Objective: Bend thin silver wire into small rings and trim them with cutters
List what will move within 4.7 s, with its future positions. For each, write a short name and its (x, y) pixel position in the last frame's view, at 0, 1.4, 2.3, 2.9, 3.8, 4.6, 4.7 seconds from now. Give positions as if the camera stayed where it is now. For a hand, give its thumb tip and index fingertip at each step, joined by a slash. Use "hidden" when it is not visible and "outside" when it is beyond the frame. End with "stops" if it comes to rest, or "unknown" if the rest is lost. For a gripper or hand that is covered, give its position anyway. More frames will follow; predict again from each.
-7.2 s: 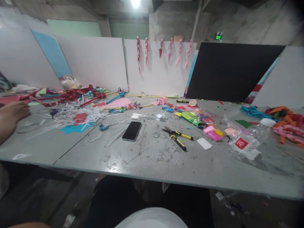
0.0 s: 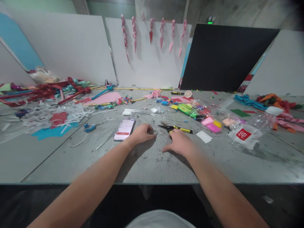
thin bent silver wire: (155, 133) (157, 132) (158, 134) (159, 130) (158, 129) stops
left hand: (155, 136)/(152, 132) (162, 135)/(155, 133) (159, 136)/(155, 133) (158, 132)/(155, 133) (156, 131)/(154, 129) (155, 127)/(152, 124) (155, 127)/(153, 125)
right hand: (162, 150)/(169, 141) (160, 126)/(165, 125) (158, 129)/(163, 126) (160, 126)/(166, 125) stops

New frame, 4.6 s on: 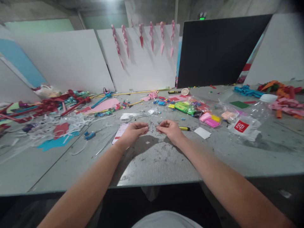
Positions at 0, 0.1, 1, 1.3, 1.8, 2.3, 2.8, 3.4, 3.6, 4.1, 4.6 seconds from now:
thin bent silver wire: (152, 129) (152, 128) (152, 129) (151, 135) (154, 135) stops
left hand: (150, 128)/(148, 126) (150, 129)/(148, 127) (149, 130)/(146, 128) (151, 134)/(148, 132) (155, 137)/(153, 139) (154, 139)/(151, 141) (155, 137)/(153, 138) stops
right hand: (155, 127)/(161, 125) (155, 127)/(161, 125) (155, 127)/(160, 126) (155, 130)/(159, 128) (154, 133)/(156, 130) (152, 136)/(155, 132) (152, 134)/(155, 129) (152, 130)/(156, 132) (152, 130)/(156, 133) (152, 130)/(156, 134) (153, 133)/(156, 135)

